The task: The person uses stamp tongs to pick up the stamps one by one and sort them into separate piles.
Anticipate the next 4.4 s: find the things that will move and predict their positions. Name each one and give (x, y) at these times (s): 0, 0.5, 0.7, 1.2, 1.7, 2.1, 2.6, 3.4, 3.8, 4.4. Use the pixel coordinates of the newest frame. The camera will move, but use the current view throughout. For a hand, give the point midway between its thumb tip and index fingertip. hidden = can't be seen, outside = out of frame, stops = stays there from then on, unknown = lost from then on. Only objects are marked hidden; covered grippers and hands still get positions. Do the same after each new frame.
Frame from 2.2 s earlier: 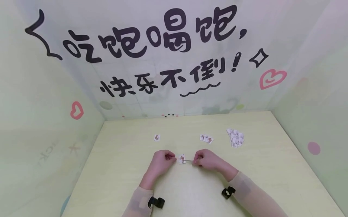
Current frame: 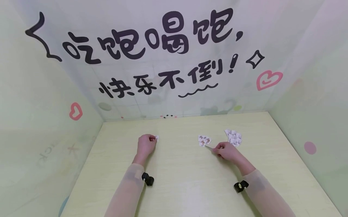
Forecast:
metal stamp tongs: (210, 148) (207, 144) (191, 142) (166, 142) (162, 142) (161, 143) (171, 149) (191, 163) stops
white stamp with red picture: (156, 138) (156, 138) (156, 138) (156, 138) (156, 138) (156, 138) (163, 147) (182, 165) stops
left hand: (151, 139) (150, 139) (150, 138) (148, 139) (148, 139) (148, 138) (149, 141) (176, 163) stops
right hand: (208, 151) (202, 147) (188, 145) (163, 145) (158, 145) (157, 145) (170, 150) (190, 161) stops

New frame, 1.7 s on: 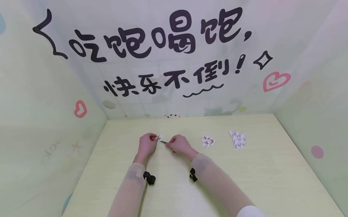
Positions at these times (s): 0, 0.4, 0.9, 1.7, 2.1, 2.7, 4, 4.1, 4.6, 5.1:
metal stamp tongs: (165, 142) (164, 143) (175, 150) (194, 164) (194, 164) (195, 162) (198, 166) (198, 166) (196, 163) (197, 166)
white stamp with red picture: (159, 137) (160, 138) (166, 147) (186, 166) (186, 167) (186, 165) (190, 169) (190, 170) (189, 168) (190, 166)
left hand: (151, 138) (151, 138) (152, 140) (179, 164) (180, 165) (179, 165) (184, 164) stops
right hand: (162, 145) (161, 145) (174, 151) (194, 162) (194, 162) (194, 162) (198, 163) (198, 162) (196, 161) (196, 167)

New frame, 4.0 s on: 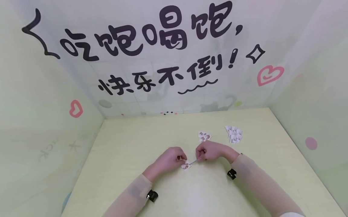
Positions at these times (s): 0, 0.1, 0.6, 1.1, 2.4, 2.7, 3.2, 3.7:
metal stamp tongs: (194, 162) (194, 162) (192, 159) (193, 162) (201, 155) (211, 148) (216, 146) (215, 146)
white stamp with red picture: (186, 165) (186, 166) (185, 164) (186, 162) (193, 153) (203, 146) (208, 142) (208, 141)
left hand: (180, 161) (181, 163) (181, 164) (180, 162) (178, 157) (180, 153) stops
right hand: (194, 159) (194, 158) (192, 157) (192, 162) (199, 157) (209, 151) (214, 148) (213, 148)

